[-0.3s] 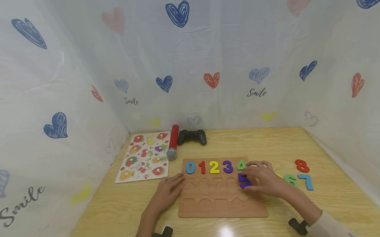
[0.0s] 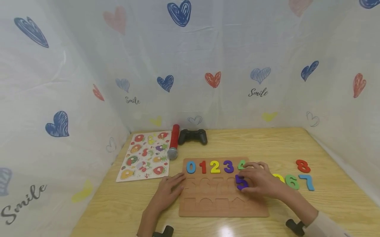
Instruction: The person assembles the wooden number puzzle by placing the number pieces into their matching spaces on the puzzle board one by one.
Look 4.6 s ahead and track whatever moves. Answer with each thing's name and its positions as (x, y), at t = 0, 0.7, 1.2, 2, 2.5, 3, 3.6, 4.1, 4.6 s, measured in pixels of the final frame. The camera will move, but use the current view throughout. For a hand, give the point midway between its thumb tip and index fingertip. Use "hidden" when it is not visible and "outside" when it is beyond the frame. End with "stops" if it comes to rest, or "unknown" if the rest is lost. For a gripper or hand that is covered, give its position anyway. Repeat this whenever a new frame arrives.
purple number 5 piece: (241, 182) (234, 183) (226, 182) (218, 181) (213, 182) (208, 183) (202, 184) (196, 183) (193, 184)
right hand: (239, 186) (231, 186) (223, 185) (215, 185) (210, 185) (203, 187) (198, 187) (192, 186) (188, 187)

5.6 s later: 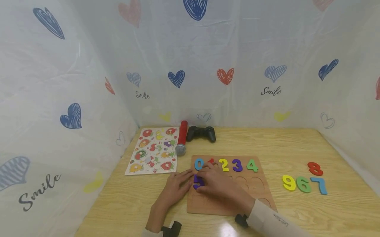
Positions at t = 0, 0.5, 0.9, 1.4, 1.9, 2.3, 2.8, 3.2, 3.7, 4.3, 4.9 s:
right hand: (193, 184) (194, 184) (201, 184) (216, 185) (226, 185) (234, 186) (245, 186) (253, 187) (262, 187) (273, 187) (283, 187)

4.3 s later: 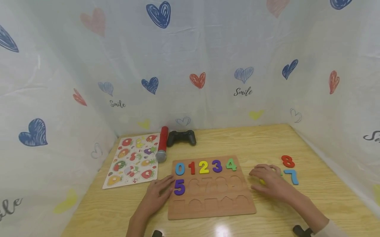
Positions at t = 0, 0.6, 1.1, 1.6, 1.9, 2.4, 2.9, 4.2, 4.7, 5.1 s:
green number 6 piece: (277, 177) (277, 177) (277, 177) (278, 178) (278, 177) (278, 178) (275, 177) (255, 178) (248, 179) (242, 180)
right hand: (249, 183) (259, 182) (267, 181) (274, 181) (277, 181) (277, 182) (274, 182) (255, 182) (246, 183) (239, 185)

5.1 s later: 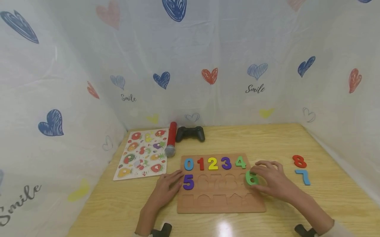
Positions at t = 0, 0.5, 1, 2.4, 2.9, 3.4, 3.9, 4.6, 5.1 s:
green number 6 piece: (252, 178) (248, 179) (241, 180) (223, 180) (216, 181) (211, 180) (208, 180) (203, 181) (203, 182)
right hand: (249, 183) (244, 183) (238, 184) (220, 184) (213, 185) (208, 185) (204, 185) (200, 186) (199, 186)

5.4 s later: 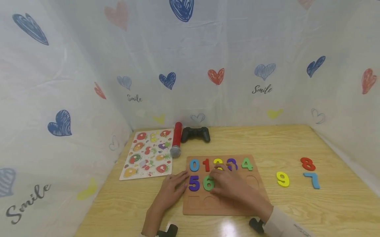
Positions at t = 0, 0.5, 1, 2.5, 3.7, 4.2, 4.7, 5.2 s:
right hand: (208, 187) (223, 186) (238, 186) (277, 183) (302, 184) (308, 184) stops

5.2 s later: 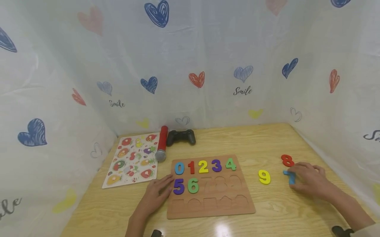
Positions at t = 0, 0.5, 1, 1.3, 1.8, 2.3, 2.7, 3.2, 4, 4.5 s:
blue number 7 piece: (291, 176) (289, 178) (277, 178) (271, 179) (261, 180) (253, 181) (248, 183) (243, 184) (235, 184) (230, 185)
right hand: (290, 180) (287, 182) (275, 183) (268, 185) (259, 185) (250, 187) (245, 188) (239, 188) (232, 189) (228, 189)

